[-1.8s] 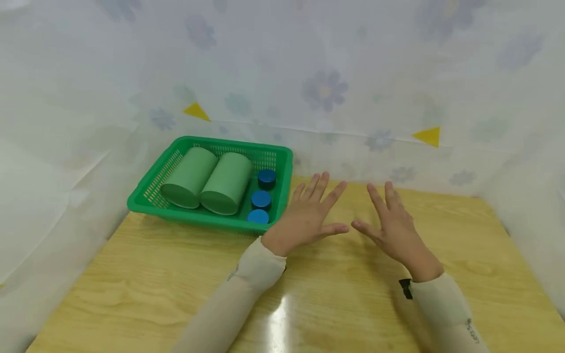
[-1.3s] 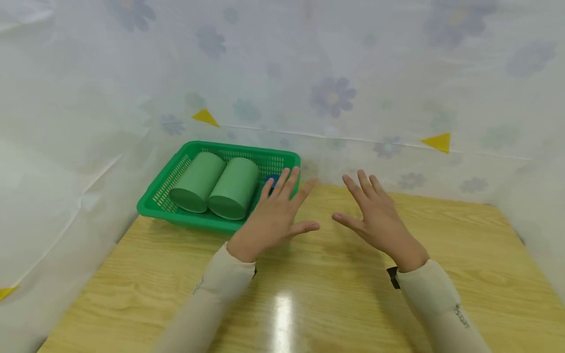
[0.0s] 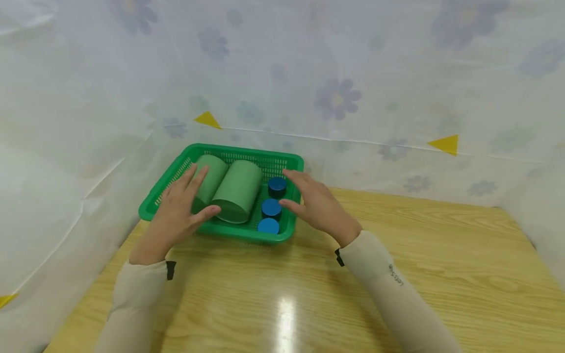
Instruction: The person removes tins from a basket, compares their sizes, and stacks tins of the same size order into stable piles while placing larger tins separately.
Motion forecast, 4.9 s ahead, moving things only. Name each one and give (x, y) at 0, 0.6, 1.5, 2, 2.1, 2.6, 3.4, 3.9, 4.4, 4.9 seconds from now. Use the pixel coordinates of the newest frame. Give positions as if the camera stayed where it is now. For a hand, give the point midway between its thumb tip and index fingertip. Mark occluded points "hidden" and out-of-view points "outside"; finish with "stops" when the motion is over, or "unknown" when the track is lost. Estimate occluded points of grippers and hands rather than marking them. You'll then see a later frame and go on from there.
small blue round tin: (271, 209) (271, 209) (266, 207) (267, 207) (267, 207) (264, 191) (300, 175) (320, 187) (325, 194) (322, 197)
left hand: (217, 187) (183, 187) unknown
right hand: (283, 186) (271, 187) (266, 203) (274, 211) (273, 210) (262, 187) (300, 175) (322, 182) (326, 190) (323, 193)

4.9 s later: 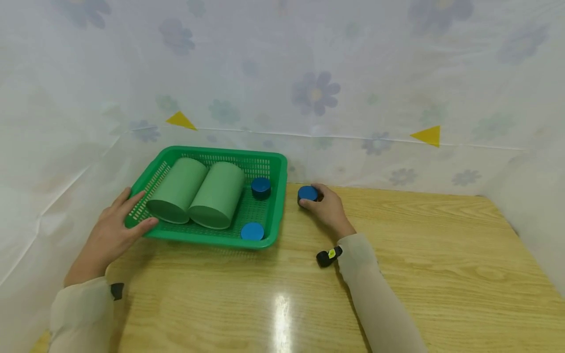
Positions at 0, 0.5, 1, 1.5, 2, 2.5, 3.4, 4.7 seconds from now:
small blue round tin: (307, 196) (314, 198) (325, 199) stops
small blue round tin: (252, 231) (252, 231) (252, 231) (252, 231) (252, 231) (252, 231) (249, 228) (245, 195)
right hand: (308, 192) (315, 194) (328, 193) (330, 178) (288, 177) (247, 212) (248, 223) (244, 190)

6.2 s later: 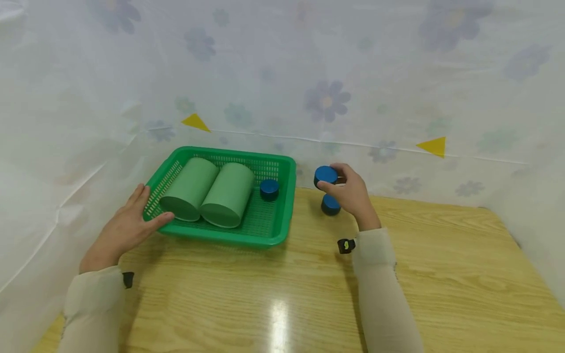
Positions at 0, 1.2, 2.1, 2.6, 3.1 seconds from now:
small blue round tin: (325, 177) (334, 194) stops
right hand: (327, 174) (336, 191) (335, 190) (335, 179) (329, 166)

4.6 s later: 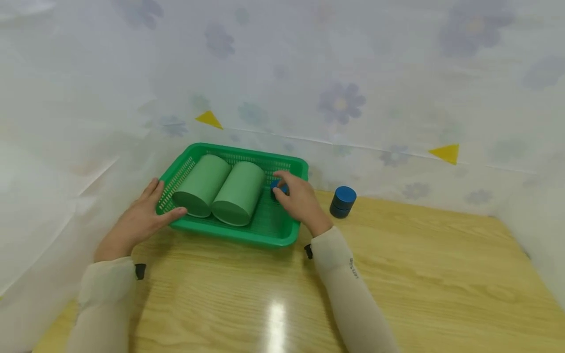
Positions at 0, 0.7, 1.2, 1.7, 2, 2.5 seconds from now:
small blue round tin: (278, 189) (275, 197) (273, 201) (272, 203) (271, 192) (276, 176)
right hand: (275, 180) (271, 189) (273, 195) (273, 198) (270, 190) (273, 173)

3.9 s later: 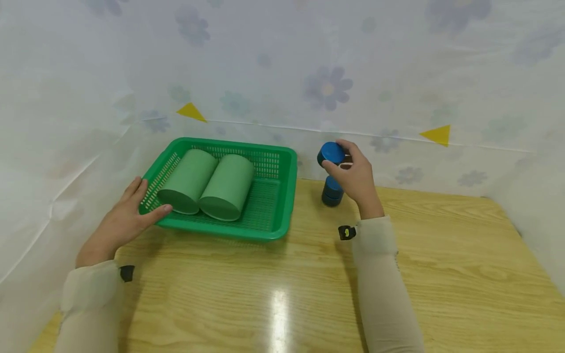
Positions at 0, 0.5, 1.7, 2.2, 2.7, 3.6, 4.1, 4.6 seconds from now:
small blue round tin: (331, 155) (338, 166) (339, 175) stops
right hand: (332, 151) (339, 160) (340, 172) stops

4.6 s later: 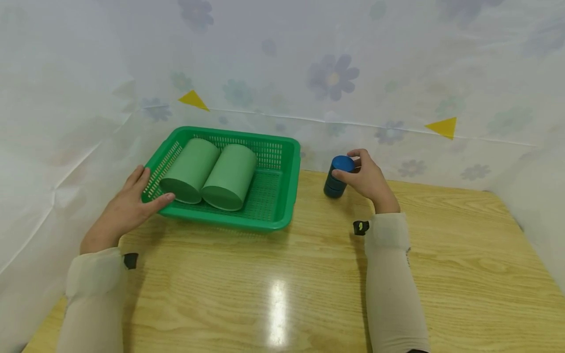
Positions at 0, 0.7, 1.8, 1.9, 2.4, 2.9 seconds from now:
right hand: (343, 162) (348, 147) (338, 132) (332, 133) (304, 141) (274, 139)

